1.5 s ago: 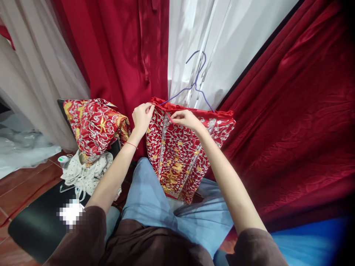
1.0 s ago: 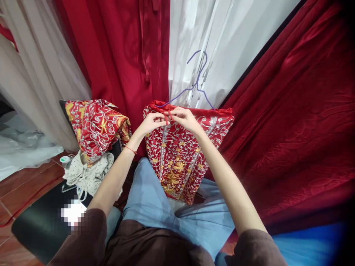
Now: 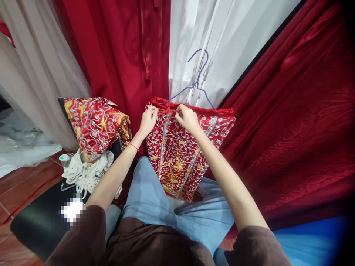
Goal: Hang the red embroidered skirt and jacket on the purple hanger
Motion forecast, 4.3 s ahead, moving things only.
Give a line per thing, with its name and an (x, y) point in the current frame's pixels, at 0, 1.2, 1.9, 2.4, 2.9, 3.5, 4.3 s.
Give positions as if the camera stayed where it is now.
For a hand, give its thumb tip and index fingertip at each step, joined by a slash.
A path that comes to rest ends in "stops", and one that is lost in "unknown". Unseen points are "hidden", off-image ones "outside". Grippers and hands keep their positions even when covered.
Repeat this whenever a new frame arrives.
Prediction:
left hand: (158, 109)/(158, 112) (152, 102)/(154, 100) (158, 98)/(157, 99) (160, 98)/(156, 96) (154, 105)/(155, 104) (154, 96)/(151, 104) (151, 128)/(149, 129)
right hand: (178, 113)/(175, 113) (190, 112)/(189, 109) (230, 110)/(231, 113) (230, 117)/(236, 116) (234, 113)/(237, 117) (229, 119)/(227, 117) (204, 155)/(205, 155)

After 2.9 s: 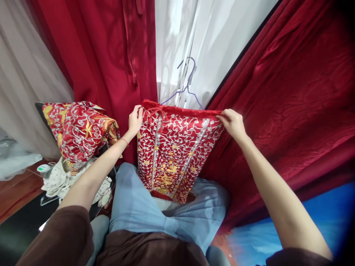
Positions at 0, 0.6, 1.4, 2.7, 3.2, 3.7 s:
red embroidered skirt: (174, 150) (171, 148) (171, 149) (156, 152) stops
red and gold embroidered jacket: (79, 129) (79, 129) (79, 129) (72, 133) (3, 130) (85, 130)
left hand: (142, 108)/(144, 108) (142, 100)/(140, 108) (141, 131)/(140, 132) (82, 151)/(89, 150) (86, 132)/(85, 129) (105, 134)/(84, 126)
right hand: (217, 114)/(221, 119) (214, 121)/(212, 119) (194, 155)/(195, 155) (163, 162)/(166, 155) (102, 147)/(100, 124) (125, 131)/(129, 134)

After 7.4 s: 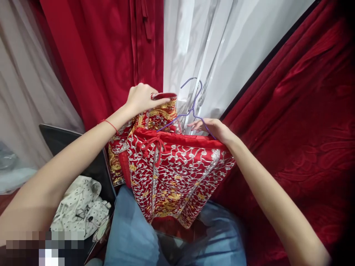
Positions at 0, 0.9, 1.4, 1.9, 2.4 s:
red and gold embroidered jacket: (145, 122) (161, 121) (148, 119) (150, 122) (154, 138)
purple wire hanger: (191, 111) (189, 114) (190, 114) (191, 113) (197, 97)
left hand: (168, 99)/(156, 101) (148, 118)/(146, 112) (133, 110)/(126, 108) (144, 125)/(129, 119) (232, 123)/(227, 114)
right hand: (205, 120)/(199, 130) (186, 127)/(191, 128) (186, 126)/(192, 129) (198, 126)/(199, 132) (200, 129)/(197, 133)

